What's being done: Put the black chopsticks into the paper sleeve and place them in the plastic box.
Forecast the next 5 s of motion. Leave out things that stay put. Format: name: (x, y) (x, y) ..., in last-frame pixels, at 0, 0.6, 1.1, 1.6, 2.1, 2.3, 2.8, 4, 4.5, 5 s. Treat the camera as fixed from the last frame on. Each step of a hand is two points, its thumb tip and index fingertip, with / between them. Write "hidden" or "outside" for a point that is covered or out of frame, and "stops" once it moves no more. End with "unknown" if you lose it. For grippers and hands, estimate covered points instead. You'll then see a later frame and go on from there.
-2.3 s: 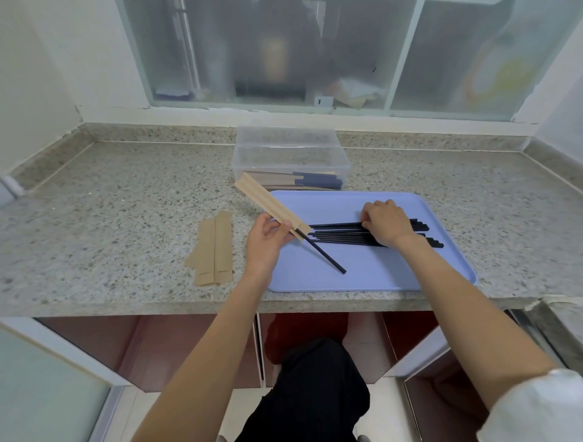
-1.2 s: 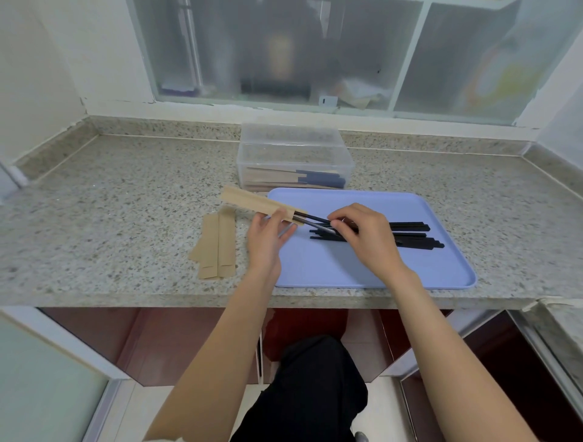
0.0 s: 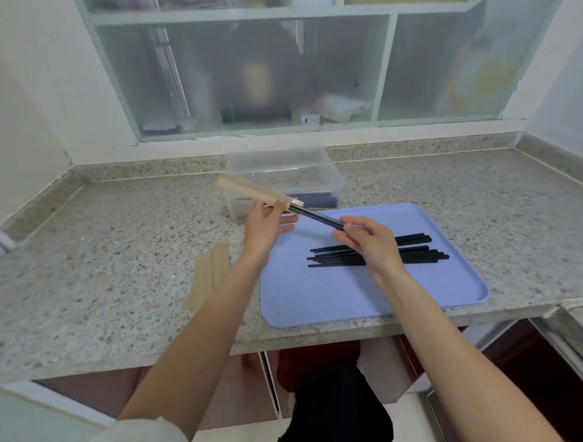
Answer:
black chopstick: (296, 210) (289, 183) hidden hidden hidden hidden hidden hidden hidden hidden
black chopstick: (297, 208) (289, 181) hidden hidden hidden hidden hidden hidden hidden hidden
brown paper sleeve: (220, 269) (220, 269) (220, 269) (222, 278) (228, 278) (228, 278) (208, 231) (223, 243) (224, 253) (253, 258)
black chopstick: hidden hidden hidden hidden (359, 245) (337, 228) (321, 270) (327, 272) (291, 275) (301, 273)
left hand: (281, 197)/(283, 200) (263, 181)/(267, 184) (217, 260)/(210, 249) (234, 278)/(215, 267) (238, 284)/(220, 264) (239, 285)/(222, 268) (207, 234)/(210, 236) (237, 246)/(231, 243) (249, 259)/(246, 256) (278, 263)/(275, 255)
right hand: (346, 228)/(341, 221) (325, 166)/(322, 167) (337, 242)/(326, 237) (333, 254)/(326, 247) (348, 244)/(344, 243) (344, 235)/(325, 224) (301, 265)/(289, 259) (301, 264)/(295, 257) (328, 292)/(320, 280) (349, 280)/(341, 282)

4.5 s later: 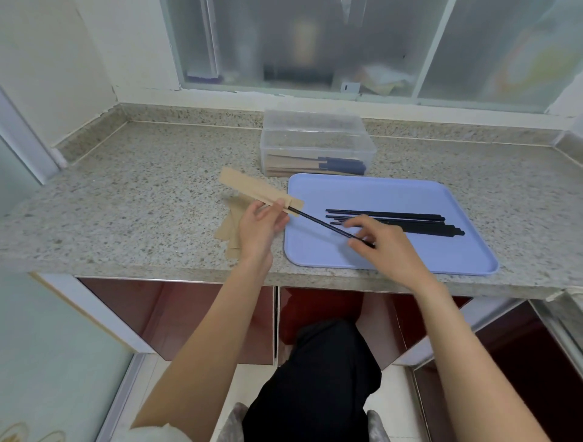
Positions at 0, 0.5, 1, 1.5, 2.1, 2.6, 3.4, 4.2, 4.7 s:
brown paper sleeve: (261, 190) (286, 199) (282, 194) (290, 191) (285, 196) (281, 198) (287, 187) (300, 140) hidden
black chopstick: (317, 221) (326, 221) (322, 215) (327, 214) (326, 211) (323, 208) (328, 199) (320, 139) hidden
black chopstick: hidden (386, 212) (386, 212) (384, 211) (392, 212) (348, 208) (330, 196) (321, 136) hidden
left hand: (281, 201)/(278, 198) (307, 208)/(304, 202) (303, 203)/(302, 200) (312, 203)/(311, 198) (308, 203)/(304, 197) (306, 201)/(301, 195) (308, 192)/(307, 192) (300, 136)/(295, 141) (257, 189)/(253, 188)
right hand: (349, 241)/(343, 230) (370, 233)/(362, 234) (366, 214)/(360, 216) (388, 207)/(386, 206) (393, 211)/(386, 210) (400, 201)/(407, 183) (380, 217)/(379, 203) (355, 125)/(350, 127) (357, 208)/(349, 202)

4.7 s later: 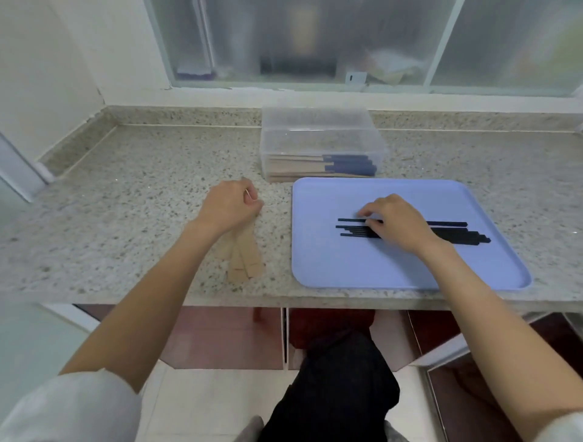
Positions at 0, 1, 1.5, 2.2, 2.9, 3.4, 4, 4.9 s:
brown paper sleeve: (247, 244) (246, 238) (233, 196) (268, 220) (275, 220) (285, 221) (260, 213) (282, 220)
black chopstick: (403, 221) (365, 210) (353, 242) (381, 270) (388, 272) (390, 273) (352, 246) (327, 236)
left hand: (259, 201)/(254, 199) (253, 247)/(234, 221) (251, 212)/(247, 210) (287, 228)/(290, 227) (300, 226)/(297, 220) (313, 229)/(312, 223) (291, 217)/(293, 212) (310, 224)/(314, 217)
right hand: (369, 217)/(359, 210) (373, 221)/(355, 211) (332, 234)/(321, 227) (361, 263)/(350, 252) (369, 264)/(357, 251) (369, 265)/(358, 250) (418, 270)/(402, 265) (380, 251)/(366, 245)

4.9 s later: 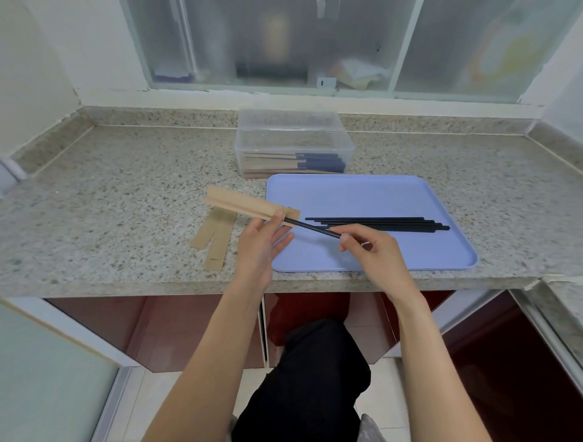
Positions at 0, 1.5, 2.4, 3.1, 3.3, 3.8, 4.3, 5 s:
brown paper sleeve: (252, 206) (240, 210) (242, 192) (281, 136) hidden hidden hidden hidden
black chopstick: (296, 222) (284, 219) (286, 203) (304, 136) hidden hidden hidden hidden
black chopstick: (364, 219) (341, 221) (288, 201) (304, 132) hidden hidden hidden hidden
brown paper sleeve: (220, 240) (220, 240) (220, 240) (220, 240) (220, 240) (220, 240) (222, 229) (217, 218)
black chopstick: hidden hidden hidden hidden hidden hidden (367, 225) (330, 225)
left hand: (279, 210)/(283, 205) (267, 211)/(269, 208) (268, 195)/(272, 197) (275, 125)/(279, 138) (273, 126)/(272, 132) (238, 205)/(233, 195) (237, 235)/(220, 212) (211, 214)/(206, 204)
right hand: (342, 233)/(330, 228) (330, 218)/(316, 206) (341, 218)/(344, 206) (347, 122)/(340, 128) (332, 130)/(333, 129) (350, 205)/(347, 203) (344, 220)/(347, 219) (300, 212)/(286, 195)

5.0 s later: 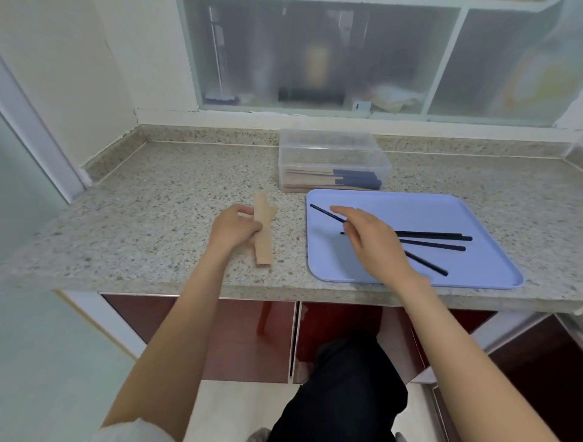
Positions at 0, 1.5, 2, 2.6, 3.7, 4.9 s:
brown paper sleeve: (262, 228) (275, 218) (320, 206) (282, 208) (280, 217) (268, 218)
black chopstick: (375, 238) (363, 277) (376, 271) (345, 238) (318, 236) (308, 228)
black chopstick: (403, 241) (403, 241) (403, 241) (403, 241) (382, 228) (354, 230)
left hand: (260, 224)/(254, 214) (262, 199)/(280, 187) (330, 216)/(324, 214) (302, 214)/(301, 208) (299, 222)/(295, 214) (287, 219)/(283, 213)
right hand: (347, 224)/(334, 208) (334, 255)/(324, 251) (347, 254)/(343, 254) (393, 256)/(386, 252) (390, 231)/(384, 231) (389, 253)/(422, 218)

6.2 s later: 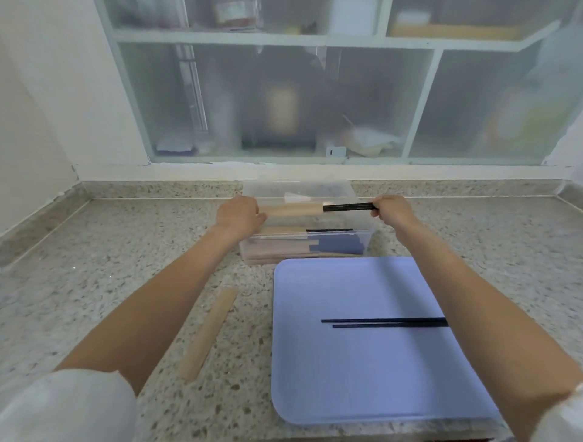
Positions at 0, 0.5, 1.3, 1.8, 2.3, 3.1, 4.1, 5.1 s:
brown paper sleeve: (287, 210) (281, 230) hidden hidden hidden hidden hidden hidden
black chopstick: (326, 210) (312, 233) hidden hidden hidden hidden hidden hidden
black chopstick: (326, 207) (312, 232) hidden hidden hidden hidden hidden hidden
brown paper sleeve: (209, 334) (209, 334) (208, 327) (205, 310) (229, 298) (238, 294) (241, 309) (259, 312)
black chopstick: (394, 320) (394, 320) (399, 323) (378, 328) (388, 349) (383, 357) (405, 362) (379, 392)
left hand: (264, 211)/(253, 214) (252, 219)/(247, 216) (220, 335)/(202, 306) (198, 312)/(201, 297) (233, 306)/(236, 293) (258, 300)/(253, 287) (268, 309)/(278, 299) (298, 326)/(308, 322)
right hand: (376, 204)/(370, 212) (366, 211)/(360, 202) (388, 319)/(388, 318) (361, 321)/(350, 311) (365, 344)/(356, 337) (359, 344)/(348, 333) (376, 349)/(366, 335) (346, 366)/(335, 358)

